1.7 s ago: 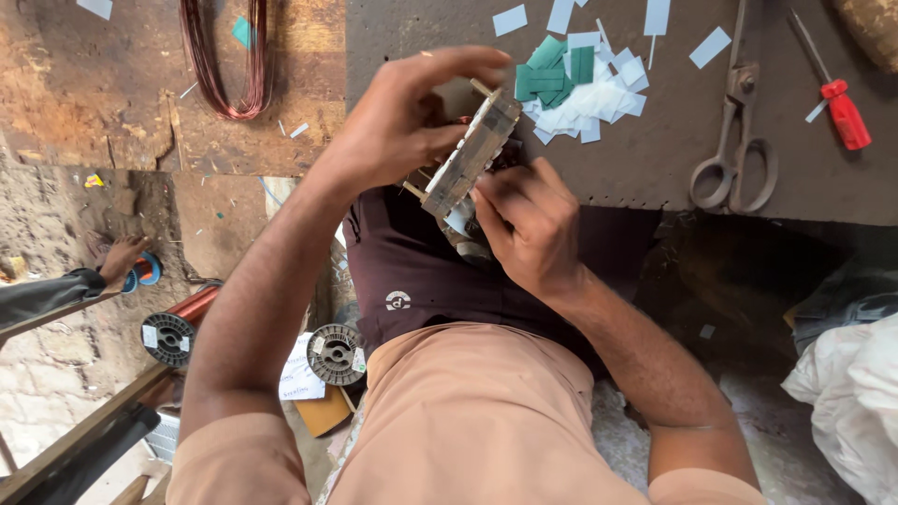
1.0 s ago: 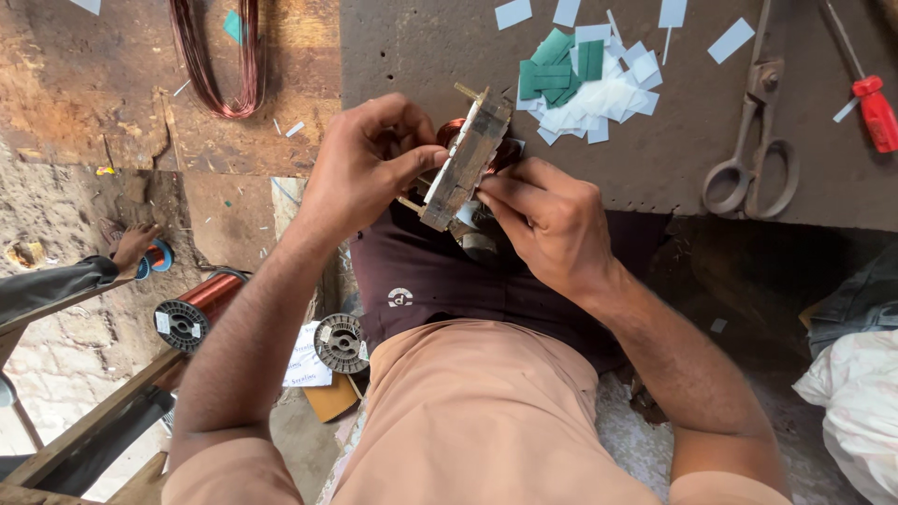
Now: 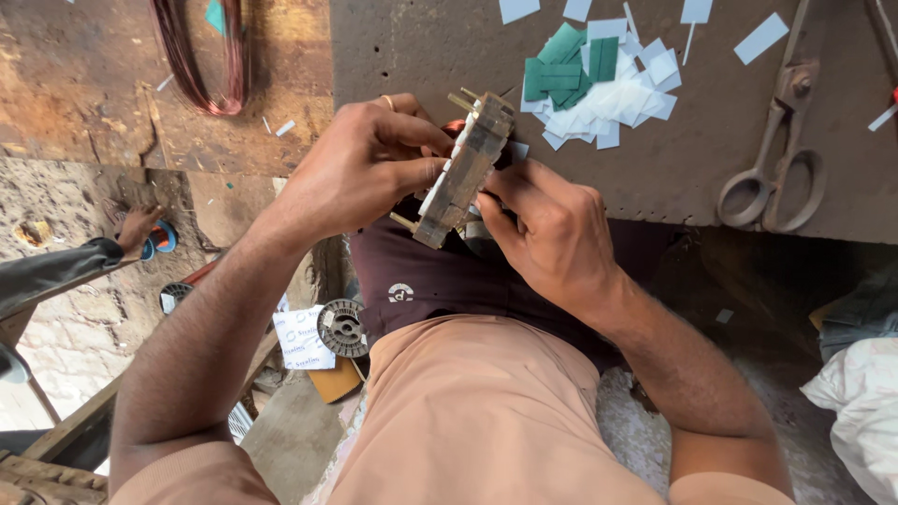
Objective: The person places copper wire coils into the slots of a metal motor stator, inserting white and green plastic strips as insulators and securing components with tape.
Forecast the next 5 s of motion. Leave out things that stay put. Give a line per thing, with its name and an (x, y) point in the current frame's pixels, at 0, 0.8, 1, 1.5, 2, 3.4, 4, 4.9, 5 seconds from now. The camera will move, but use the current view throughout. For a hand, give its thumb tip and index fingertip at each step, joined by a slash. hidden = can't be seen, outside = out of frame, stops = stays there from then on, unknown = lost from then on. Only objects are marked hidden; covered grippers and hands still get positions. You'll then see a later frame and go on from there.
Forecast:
left hand: (447, 163)/(458, 148) (435, 169)/(441, 159) (431, 169)/(438, 156) (435, 175)/(434, 159) (426, 170)/(427, 151) (437, 169)/(468, 116) (442, 173)/(459, 110) (482, 306)/(489, 287) (487, 310)/(490, 291)
right hand: (480, 197)/(488, 181) (471, 199)/(480, 180) (470, 202)/(476, 179) (472, 208)/(471, 175) (462, 216)/(480, 178) (476, 204)/(473, 206) (560, 179)/(565, 165) (502, 308)/(510, 297) (504, 310)/(510, 300)

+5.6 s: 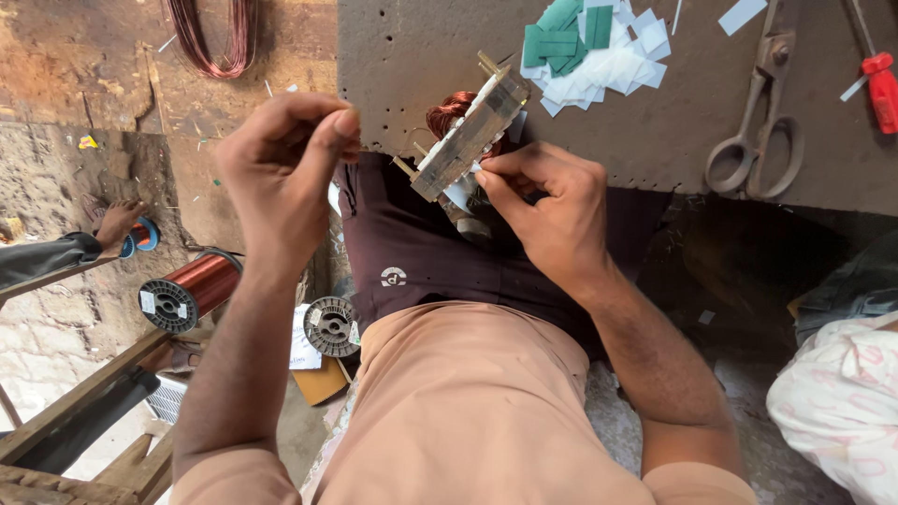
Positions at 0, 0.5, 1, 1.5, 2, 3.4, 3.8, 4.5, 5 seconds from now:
left hand: (347, 117)/(349, 115) (449, 119)/(452, 91) (460, 128)/(450, 94) (448, 114)/(458, 90) (440, 124)/(458, 88) (441, 115)/(471, 36) (442, 101)/(474, 31) (440, 113)/(489, 1) (442, 100)/(482, 43)
right hand: (485, 176)/(488, 163) (487, 174)/(478, 159) (469, 177)/(477, 159) (477, 171)/(470, 159) (471, 169)/(466, 158) (498, 119)/(514, 95) (498, 121)/(507, 97) (495, 132)/(504, 101) (497, 121)/(507, 89)

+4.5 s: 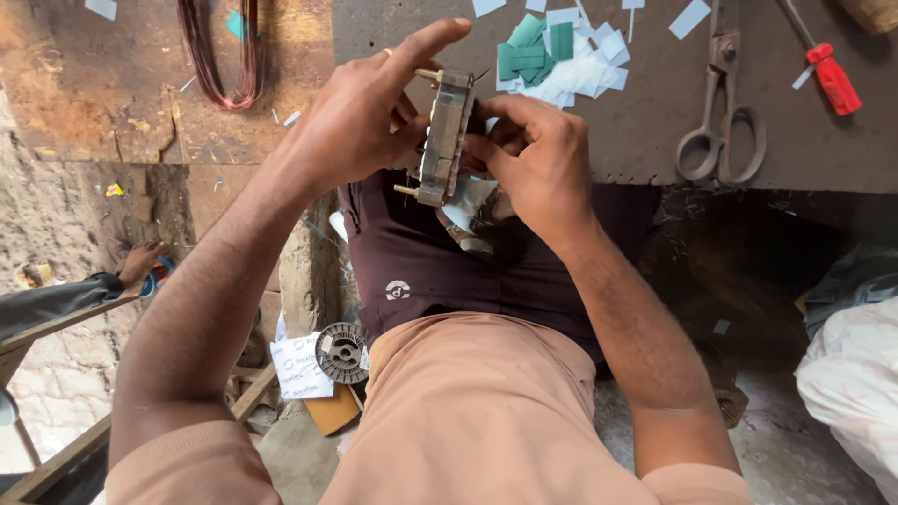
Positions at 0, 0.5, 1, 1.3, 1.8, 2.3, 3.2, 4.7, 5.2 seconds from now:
left hand: (419, 127)/(449, 22) (419, 115)/(449, 60) (421, 120)/(431, 32) (424, 135)/(432, 15) (410, 110)/(426, 118) (432, 109)/(437, 135) (439, 105)/(441, 129) (428, 136)/(439, 103) (426, 127)/(429, 113)
right hand: (469, 139)/(475, 111) (470, 129)/(476, 99) (495, 137)/(484, 73) (458, 124)/(450, 46) (477, 145)/(503, 73) (468, 134)/(479, 136) (483, 186)/(465, 165) (480, 114)/(477, 99) (461, 137)/(474, 117)

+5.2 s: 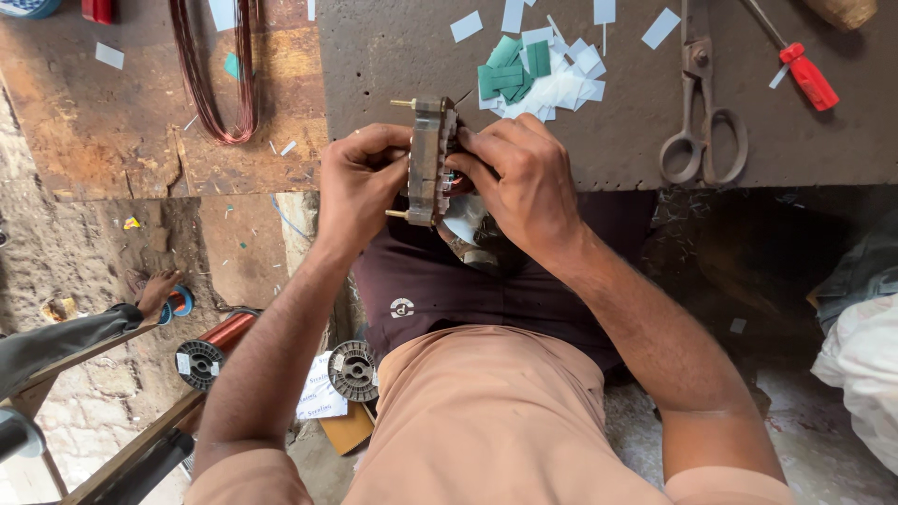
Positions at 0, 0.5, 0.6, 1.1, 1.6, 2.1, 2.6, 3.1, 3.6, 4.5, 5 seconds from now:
left hand: (419, 152)/(422, 139) (415, 131)/(418, 107) (414, 140)/(424, 88) (412, 143)/(445, 114) (406, 143)/(415, 140) (415, 156)/(424, 134) (415, 159)/(432, 135) (408, 153)/(425, 134) (414, 134)/(424, 123) (430, 139)/(443, 113) (427, 139)/(433, 86)
right hand: (452, 161)/(463, 142) (453, 160)/(467, 138) (456, 160)/(467, 145) (463, 154)/(469, 145) (476, 202)/(463, 173) (464, 163)/(453, 142) (464, 157)/(465, 145) (450, 168)/(458, 146) (456, 167)/(460, 142) (467, 160)/(474, 151) (482, 197)/(481, 157)

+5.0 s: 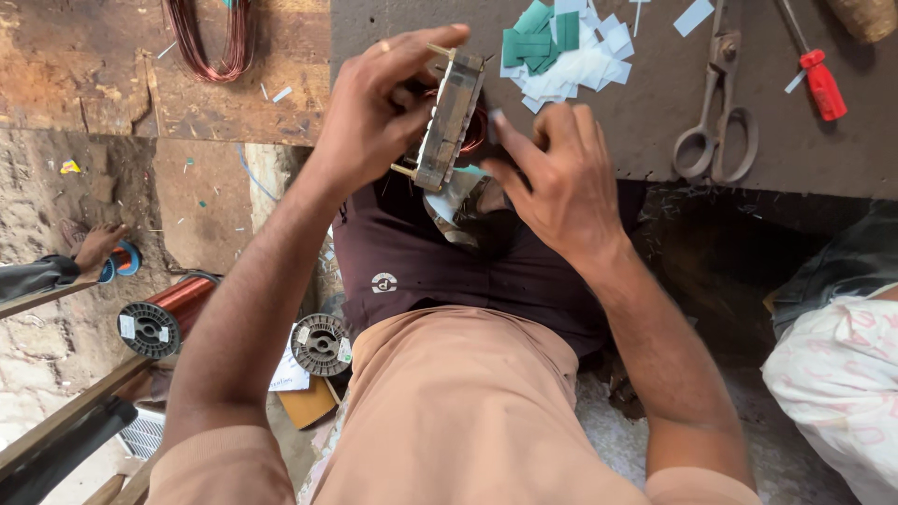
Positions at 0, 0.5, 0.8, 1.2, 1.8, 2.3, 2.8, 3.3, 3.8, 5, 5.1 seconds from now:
metal motor stator with copper coils: (449, 121) (455, 128) (455, 128) (455, 128) (455, 126) (457, 127) (451, 125) (446, 127) (449, 127) (438, 127) (445, 100)
small white plastic strip: (497, 123) (491, 230) (503, 243) (500, 281) (482, 123) hidden hidden hidden hidden hidden hidden
left hand: (443, 99)/(458, 41) (481, 243)/(477, 209) (482, 246)/(489, 228) (482, 271)/(480, 262) (450, 101)/(466, 39) (449, 99)/(473, 49) (429, 96)/(465, 63) (455, 103)/(463, 58) (445, 103)/(467, 62) (452, 116)/(426, 82) (463, 83)/(444, 71)
right hand: (492, 169)/(496, 125) (506, 239)/(509, 220) (507, 259)/(514, 232) (507, 272)/(516, 261) (486, 131)/(491, 119) (485, 124)/(487, 118) (481, 120)/(486, 116) (474, 124)/(491, 102) (482, 126)/(488, 119) (436, 206)/(444, 177) (414, 208)/(429, 167)

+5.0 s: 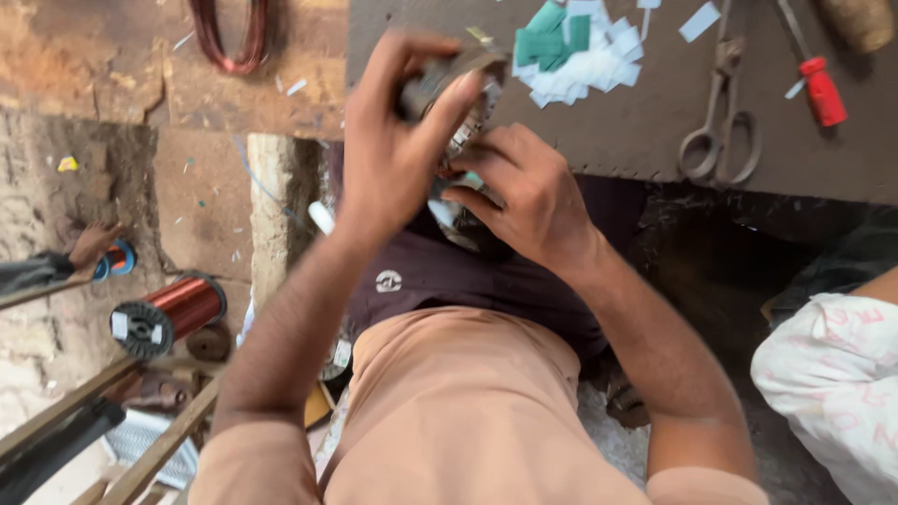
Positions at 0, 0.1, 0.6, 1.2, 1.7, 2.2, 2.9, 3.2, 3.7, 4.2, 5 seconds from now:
metal motor stator with copper coils: (456, 101) (464, 73) (478, 70) (466, 81) (427, 123) (429, 98) (467, 74) (482, 64) (486, 68) (487, 71) (478, 52)
left hand: (474, 87)/(445, 53) (486, 52)/(464, 42) (507, 27)/(490, 30) (483, 30)/(481, 29) (443, 29)/(455, 24) (424, 98)/(440, 54) (479, 49)/(499, 32) (493, 42)/(509, 38) (504, 40)/(508, 39) (502, 34)/(510, 37) outside/(510, 26)
right hand: (449, 185)/(459, 154) (426, 186)/(444, 144) (424, 151)/(446, 137) (425, 154)/(436, 135) (467, 184)/(472, 141) (473, 178)/(466, 165) (438, 145)/(435, 129) (435, 132)/(459, 114) (458, 131)/(437, 123) (442, 142)/(430, 133) (424, 138)/(437, 106)

